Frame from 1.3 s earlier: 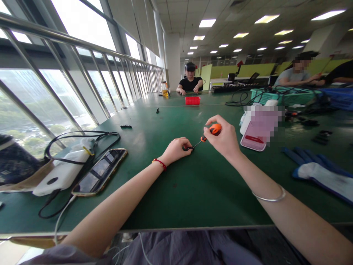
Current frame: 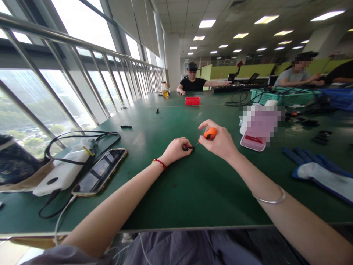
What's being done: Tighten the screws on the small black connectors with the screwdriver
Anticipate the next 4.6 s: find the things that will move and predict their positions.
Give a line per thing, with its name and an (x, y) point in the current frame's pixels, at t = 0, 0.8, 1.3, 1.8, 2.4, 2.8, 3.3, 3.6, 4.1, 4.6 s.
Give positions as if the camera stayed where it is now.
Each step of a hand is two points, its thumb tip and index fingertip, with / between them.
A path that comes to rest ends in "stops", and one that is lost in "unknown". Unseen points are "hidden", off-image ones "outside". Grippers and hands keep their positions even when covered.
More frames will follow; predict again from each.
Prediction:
orange and black screwdriver: (205, 138) (200, 144) (200, 144) (201, 144) (199, 141) (200, 141) (207, 136) (206, 138) (204, 141) (204, 141)
small black connector: (188, 148) (190, 146) (192, 146) (192, 145) (190, 147) (191, 146) (191, 150) (170, 135) (133, 141) (133, 140)
left hand: (191, 151)/(191, 150) (194, 149)/(192, 148) (191, 146)/(194, 147) (190, 147)/(191, 146) (188, 145)/(190, 144) (189, 146)/(190, 144) (190, 152)/(191, 153) (169, 138)/(170, 137) (136, 138)/(132, 138) (134, 138)/(130, 138)
right hand: (201, 138)/(200, 133) (197, 149)/(194, 146) (196, 149)/(195, 147) (195, 148)/(195, 146) (194, 147)/(193, 141) (195, 145)/(194, 144) (202, 139)/(201, 139) (202, 141)/(200, 141) (200, 144)/(198, 144) (199, 145)/(197, 144)

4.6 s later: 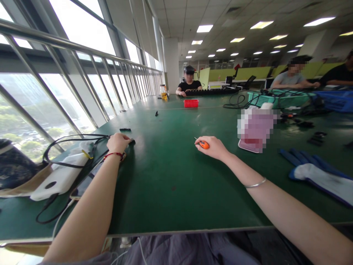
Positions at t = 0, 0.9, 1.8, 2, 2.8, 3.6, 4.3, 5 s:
orange and black screwdriver: (202, 144) (202, 144) (207, 130) (206, 138) (202, 140) (201, 142) (198, 140) (198, 143)
small black connector: (132, 143) (132, 142) (188, 149) stops
left hand: (133, 141)/(129, 141) (133, 142)/(129, 142) (189, 151)/(188, 149) (190, 152)/(190, 151) (189, 151)/(189, 151) (188, 152)/(189, 152) stops
right hand: (198, 147)/(195, 146) (198, 148)/(195, 146) (206, 128)/(207, 130) (202, 131)/(206, 137) (197, 135)/(202, 140) (196, 135)/(201, 134) (196, 142)/(199, 131) (194, 142)/(196, 133)

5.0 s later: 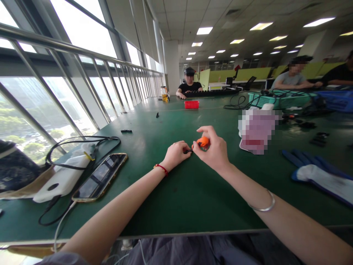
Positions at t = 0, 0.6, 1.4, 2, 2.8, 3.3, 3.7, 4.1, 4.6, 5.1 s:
orange and black screwdriver: (199, 144) (201, 146) (202, 145) (206, 142) (204, 139) (204, 142) (204, 143) (204, 143) (203, 139) (204, 139)
right hand: (195, 143)/(197, 135) (194, 141)/(198, 138) (198, 139)/(202, 147) (204, 137)/(207, 144) (200, 138)/(205, 129) (200, 137)/(203, 132) (198, 138)/(201, 135) (199, 138)/(201, 133) (199, 138)/(202, 130) (198, 139)/(204, 128)

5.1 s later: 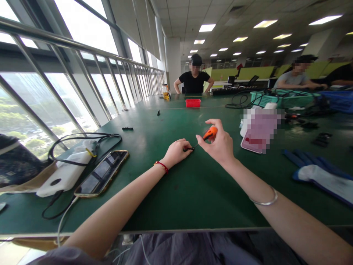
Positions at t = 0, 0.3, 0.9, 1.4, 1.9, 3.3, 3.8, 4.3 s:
orange and black screwdriver: (205, 137) (202, 135) (205, 140) (202, 135) (205, 140) (200, 144) (210, 134) (210, 137)
left hand: (191, 151)/(191, 151) (191, 151)/(190, 151) (191, 151)/(191, 151) (190, 151)/(190, 151) (191, 151)/(191, 151) (191, 150)/(192, 148) (189, 145)/(187, 145) (190, 147)/(187, 145)
right hand: (200, 137)/(205, 126) (199, 138)/(204, 124) (200, 137)/(201, 132) (199, 138)/(204, 124) (199, 138)/(204, 128) (197, 148)/(195, 146) (206, 131)/(212, 135) (210, 132)/(214, 138)

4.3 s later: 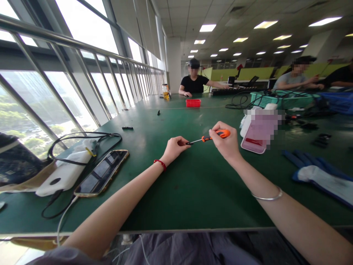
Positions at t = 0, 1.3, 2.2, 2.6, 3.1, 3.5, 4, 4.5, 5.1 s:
orange and black screwdriver: (211, 137) (206, 137) (205, 141) (205, 142) (205, 141) (203, 140) (208, 137) (201, 141) (201, 142)
small black connector: (185, 144) (184, 142) (185, 142) (185, 143) (186, 141) (184, 140) (187, 141) (192, 141) (193, 143)
right hand: (211, 132)/(215, 138) (204, 134)/(207, 129) (201, 138)/(207, 124) (199, 139)/(204, 129) (199, 137)/(202, 133) (199, 137)/(201, 132) (203, 133)/(201, 137) (196, 144)/(195, 143) (196, 145)/(196, 144)

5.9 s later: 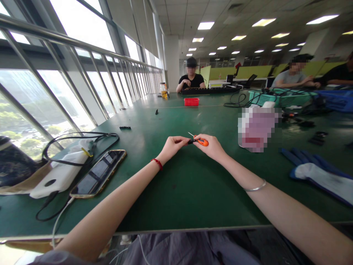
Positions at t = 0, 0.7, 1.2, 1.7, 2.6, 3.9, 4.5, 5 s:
small black connector: (191, 141) (191, 141) (191, 143) (191, 145) (189, 145) (184, 147) stops
left hand: (190, 141)/(191, 142) (189, 141)/(189, 141) (192, 144)/(191, 143) (191, 144)/(191, 145) (188, 146)/(191, 145) (184, 148)/(186, 148) stops
right hand: (195, 143)/(194, 142) (194, 144)/(194, 142) (194, 146)/(193, 144) (193, 147)/(192, 145) (193, 147)/(192, 145) (203, 133)/(208, 137) (203, 130)/(207, 138) (200, 135)/(204, 133)

